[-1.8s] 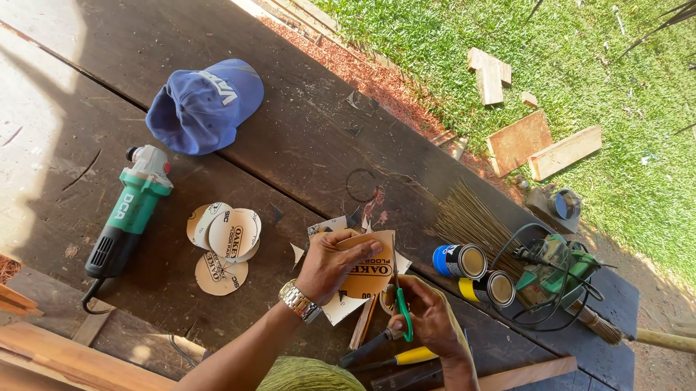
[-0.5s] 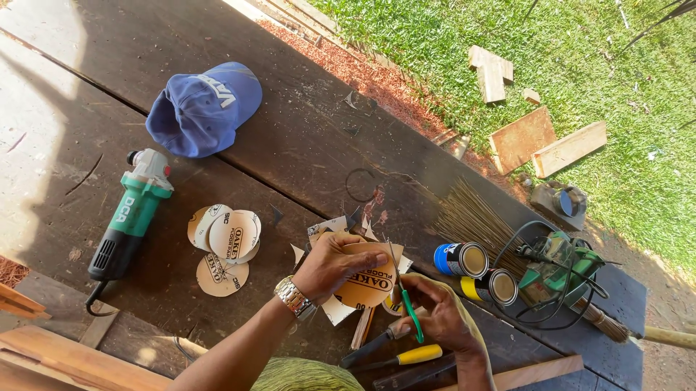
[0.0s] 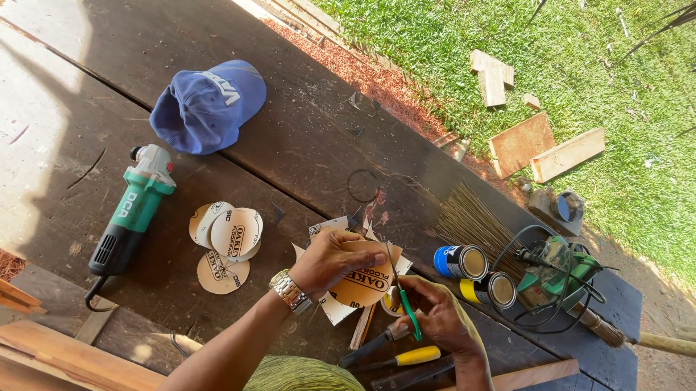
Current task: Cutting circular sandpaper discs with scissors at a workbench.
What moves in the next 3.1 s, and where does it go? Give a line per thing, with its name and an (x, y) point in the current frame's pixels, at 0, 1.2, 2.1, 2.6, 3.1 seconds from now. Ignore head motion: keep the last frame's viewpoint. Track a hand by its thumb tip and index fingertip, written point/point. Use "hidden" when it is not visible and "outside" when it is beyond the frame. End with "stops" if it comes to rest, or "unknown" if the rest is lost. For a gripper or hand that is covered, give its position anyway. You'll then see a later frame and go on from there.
green-handled scissors: (402, 299) (403, 300) (404, 302) (398, 304) (419, 284)
tan Oakey sandpaper piece: (361, 275) (358, 284) (352, 288) (347, 289) (241, 202)
left hand: (380, 260)/(381, 256) (382, 270)/(384, 268) (379, 278)/(379, 276) (376, 284)/(373, 281) (225, 203)/(231, 184)
right hand: (399, 319)/(394, 281) (399, 322)/(390, 284) (398, 329)/(388, 289) (391, 330)/(383, 294) (411, 293)/(410, 269)

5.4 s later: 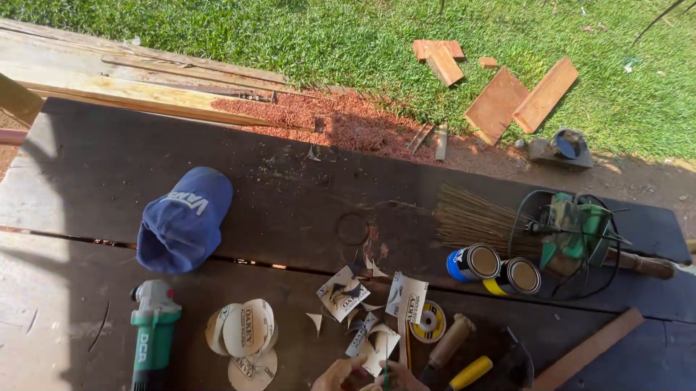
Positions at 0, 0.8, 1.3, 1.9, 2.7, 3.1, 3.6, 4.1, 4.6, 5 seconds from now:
green-handled scissors: (386, 371) outside (418, 375) (428, 366) outside outside outside outside outside outside
tan Oakey P80 sandpaper piece: (343, 293) (343, 293) (343, 293) (340, 262) (362, 348) (368, 362) (369, 361) (372, 363) (374, 367) (376, 371)
left hand: (371, 378)/(364, 353) (420, 378)/(414, 379) (373, 330)/(373, 313) (331, 276)/(332, 265) (368, 370)/(362, 357) (373, 388)/(367, 371) (371, 386)/(365, 368) (378, 390)/(372, 374) outside/(375, 377) outside/(380, 384)
right hand: (395, 378)/(380, 361) outside/(397, 373) outside/(415, 359) (418, 384)/(424, 343) outside/(387, 380) outside/(393, 381) outside/(394, 381) outside/(397, 375) outside/(401, 378) outside/(403, 385)

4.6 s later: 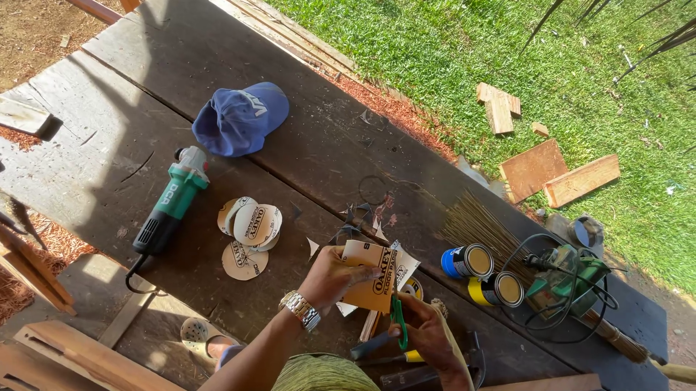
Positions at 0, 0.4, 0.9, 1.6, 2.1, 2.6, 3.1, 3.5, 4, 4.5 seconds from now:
green-handled scissors: (397, 307) (400, 306) (402, 307) (403, 310) (406, 311) (407, 311) (405, 309) (407, 283) (399, 301) (398, 304)
tan Oakey P80 sandpaper piece: (369, 275) (368, 277) (371, 282) (370, 292) (370, 297) (369, 300) (368, 303) (374, 291) (370, 268) (367, 269)
left hand: (377, 271)/(375, 263) (380, 275)/(377, 268) (379, 280)/(377, 270) (380, 289)/(377, 278) (380, 298)/(378, 284) (378, 299)/(375, 287) (376, 304)/(376, 289) (373, 289)/(374, 265) (366, 256)/(363, 253) (368, 258)/(366, 256)
right hand: (390, 321)/(388, 294) (392, 323)/(389, 298) (397, 324)/(392, 294) (401, 328)/(394, 297) (404, 334)/(395, 299) (403, 333)/(394, 302) (401, 330)/(393, 304) (390, 298)/(396, 278) (387, 318)/(386, 287) (389, 321)/(387, 290)

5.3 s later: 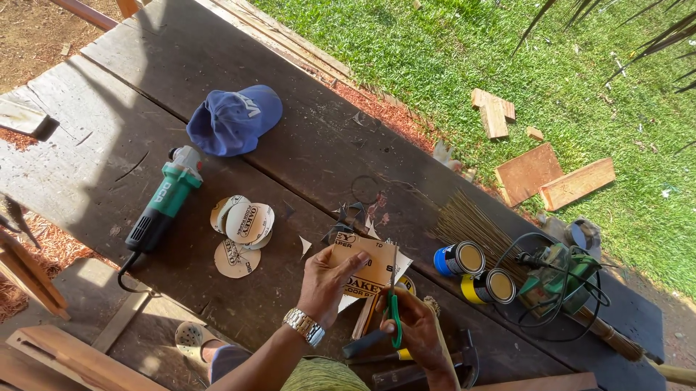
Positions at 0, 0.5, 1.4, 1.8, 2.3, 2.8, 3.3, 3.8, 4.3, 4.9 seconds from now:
green-handled scissors: (393, 302) (396, 304) (399, 302) (399, 303) (399, 300) (398, 299) (398, 296) (399, 295) (398, 272) (394, 300)
left hand: (364, 256)/(362, 254) (367, 258)/(364, 255) (368, 261)/(366, 259) (366, 263)/(364, 259) (367, 263)/(366, 260) (365, 264)/(362, 261) (364, 265)/(361, 262) (363, 269)/(362, 263) (360, 278)/(362, 255) (373, 264)/(369, 256)
right hand: (386, 319)/(383, 289) (389, 319)/(385, 289) (387, 319)/(387, 293) (389, 323)/(386, 297) (389, 318)/(387, 294) (396, 315)/(388, 288) (400, 312)/(389, 288) (392, 316)/(387, 290) (380, 291)/(386, 268) (387, 312)/(383, 288)

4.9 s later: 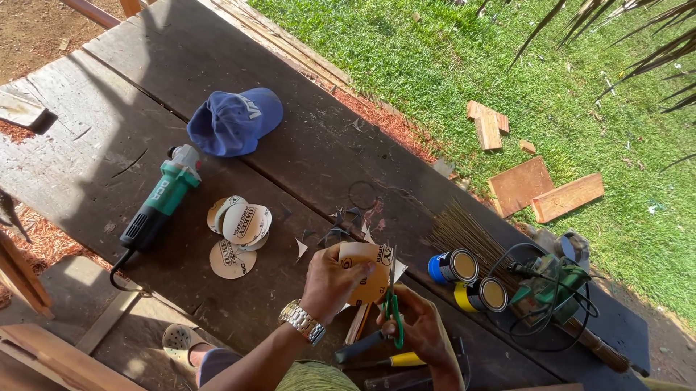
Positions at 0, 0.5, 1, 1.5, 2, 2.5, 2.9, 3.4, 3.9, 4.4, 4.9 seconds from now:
tan Oakey P80 sandpaper piece: (363, 273) (362, 275) (362, 275) (361, 277) (362, 277) (364, 279) (361, 277) (359, 278) (356, 277) (357, 280) (355, 285)
right hand: (385, 314)/(380, 290) (386, 321)/(382, 293) (390, 321)/(383, 294) (388, 324)/(384, 289) (389, 325)/(383, 294) (394, 329)/(388, 295) (389, 326)/(384, 298) (388, 329)/(384, 299) (385, 327)/(380, 300) (389, 326)/(383, 299) (391, 334)/(385, 302)

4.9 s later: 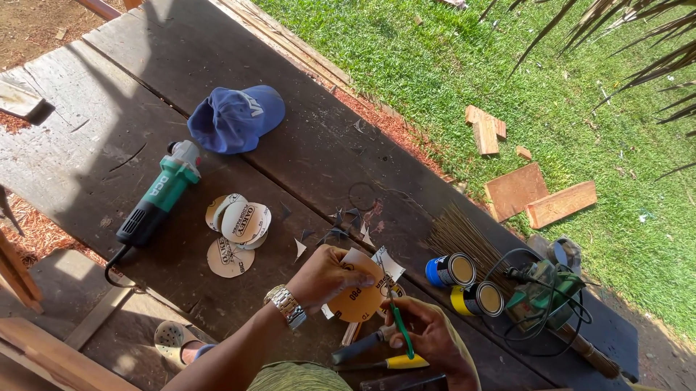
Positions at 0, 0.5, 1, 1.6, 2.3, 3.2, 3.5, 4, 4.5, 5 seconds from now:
tan Oakey P80 sandpaper piece: (355, 287) (355, 289) (354, 289) (351, 292) (347, 295) (359, 272) (360, 272) (359, 276) (357, 281) (355, 282)
left hand: (371, 281)/(370, 273) (372, 282)/(371, 275) (372, 287)/(371, 280) (368, 293)/(365, 287) (362, 297)/(365, 288) (363, 253)/(362, 252) (366, 254)/(365, 255) (368, 262)/(366, 262) (369, 267)/(368, 266) (370, 270)/(371, 266)
right hand: (389, 337)/(383, 304) (391, 335)/(383, 305) (393, 334)/(383, 304) (392, 340)/(381, 310) (390, 336)/(378, 310) (382, 319)/(378, 297) (384, 319)/(382, 295) (390, 331)/(382, 303) (388, 331)/(382, 300) (394, 329)/(383, 301)

